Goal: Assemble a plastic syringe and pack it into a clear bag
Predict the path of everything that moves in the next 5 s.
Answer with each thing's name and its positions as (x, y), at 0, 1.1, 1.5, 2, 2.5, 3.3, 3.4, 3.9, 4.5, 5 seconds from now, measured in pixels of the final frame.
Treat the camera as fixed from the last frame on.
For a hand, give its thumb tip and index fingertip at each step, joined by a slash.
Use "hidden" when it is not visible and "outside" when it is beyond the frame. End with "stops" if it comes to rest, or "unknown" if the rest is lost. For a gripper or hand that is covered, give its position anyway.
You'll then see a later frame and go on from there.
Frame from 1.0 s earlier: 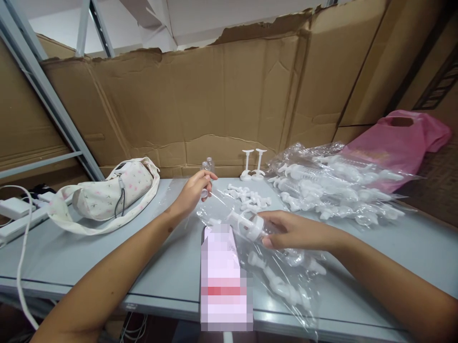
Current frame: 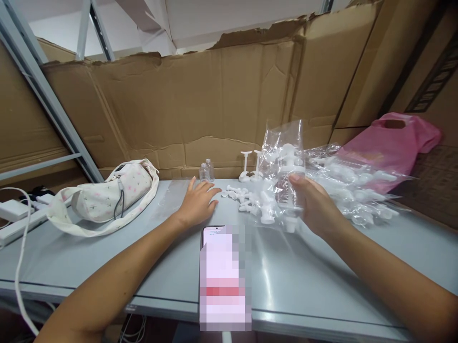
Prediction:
clear bag with syringe and white nozzles: (281, 181) (270, 190) (266, 195) (262, 201) (262, 203) (264, 232) (264, 237) (258, 232) (269, 260) (274, 267)
small white plastic nozzle: hidden hidden hidden (206, 205) (209, 209) (208, 178) hidden hidden hidden hidden
left hand: (216, 200)/(222, 192) (222, 202)/(230, 198) (220, 206)/(222, 201) (201, 201)/(213, 201) (206, 208)/(215, 212) (210, 183)/(215, 171) (213, 186)/(220, 180) (221, 189)/(226, 189) (240, 223)/(254, 213) (245, 214)/(255, 223)
right hand: (288, 174)/(282, 177) (272, 186)/(269, 189) (267, 191)/(266, 194) (262, 199)/(262, 202) (263, 196)/(262, 198) (260, 222)/(255, 222) (260, 226)/(253, 223) (259, 221)/(248, 217) (263, 204)/(252, 212) (262, 198)/(265, 204)

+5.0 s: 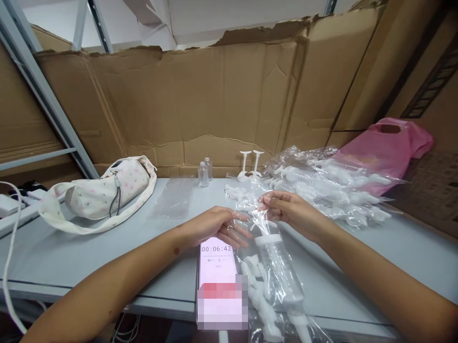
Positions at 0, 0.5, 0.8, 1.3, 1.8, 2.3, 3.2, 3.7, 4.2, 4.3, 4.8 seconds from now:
clear bag with syringe and white nozzles: (272, 267) (278, 273) (279, 272) (281, 269) (281, 268) (280, 268) (277, 271) (278, 290) stops
left hand: (244, 214)/(253, 223) (233, 201)/(234, 196) (233, 198)/(231, 196) (232, 199)/(235, 192) (228, 202)/(236, 206) (226, 204)/(234, 209) (232, 209)/(231, 203) (249, 231)/(239, 239) (246, 227)/(238, 235) (247, 229)/(241, 236) (249, 230)/(244, 237)
right hand: (261, 198)/(264, 204) (257, 204)/(259, 211) (259, 200)/(261, 207) (266, 192)/(261, 189) (270, 196)/(263, 190) (266, 195)/(260, 192) (261, 197)/(256, 195) (249, 215)/(241, 212) (246, 222)/(252, 225) (244, 223)/(255, 228) (243, 228)/(254, 233)

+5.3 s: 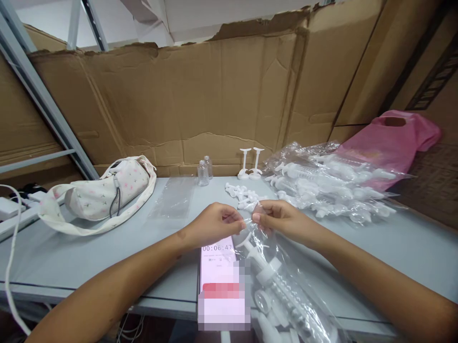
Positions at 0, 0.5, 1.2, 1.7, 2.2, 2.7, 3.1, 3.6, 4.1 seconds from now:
clear bag with syringe and white nozzles: (278, 284) (277, 272) (283, 267) (281, 266) (279, 266) (278, 273) (277, 277) (279, 284) (279, 285)
left hand: (246, 225)/(244, 232) (238, 218)/(235, 225) (235, 211)/(230, 217) (231, 206)/(230, 214) (233, 209)/(234, 208) (238, 218)/(235, 224) (238, 218)/(236, 224) (244, 219)/(243, 221) (244, 218)/(246, 226)
right hand: (250, 218)/(258, 227) (257, 210)/(266, 218) (267, 199)/(273, 210) (267, 196)/(274, 209) (266, 198)/(265, 208) (259, 207)/(251, 209) (255, 208)/(263, 217) (249, 216)/(253, 227) (249, 216)/(258, 224)

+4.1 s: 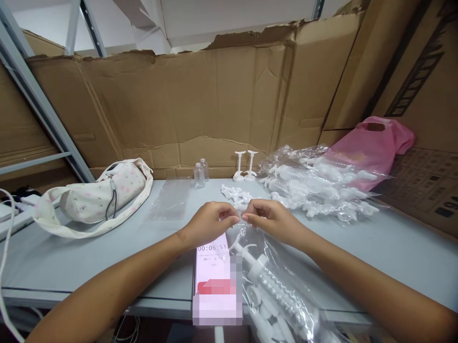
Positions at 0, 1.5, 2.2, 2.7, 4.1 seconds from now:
clear bag with syringe and white nozzles: (269, 280) (267, 275) (257, 254) (261, 186) (304, 170)
left hand: (238, 218)/(239, 226) (238, 215)/(236, 221) (225, 196)/(220, 181) (212, 183)/(210, 172) (214, 200)/(216, 203)
right hand: (242, 215)/(251, 224) (243, 217)/(237, 211) (253, 241)/(235, 217) (274, 178)/(270, 185) (299, 136)/(310, 133)

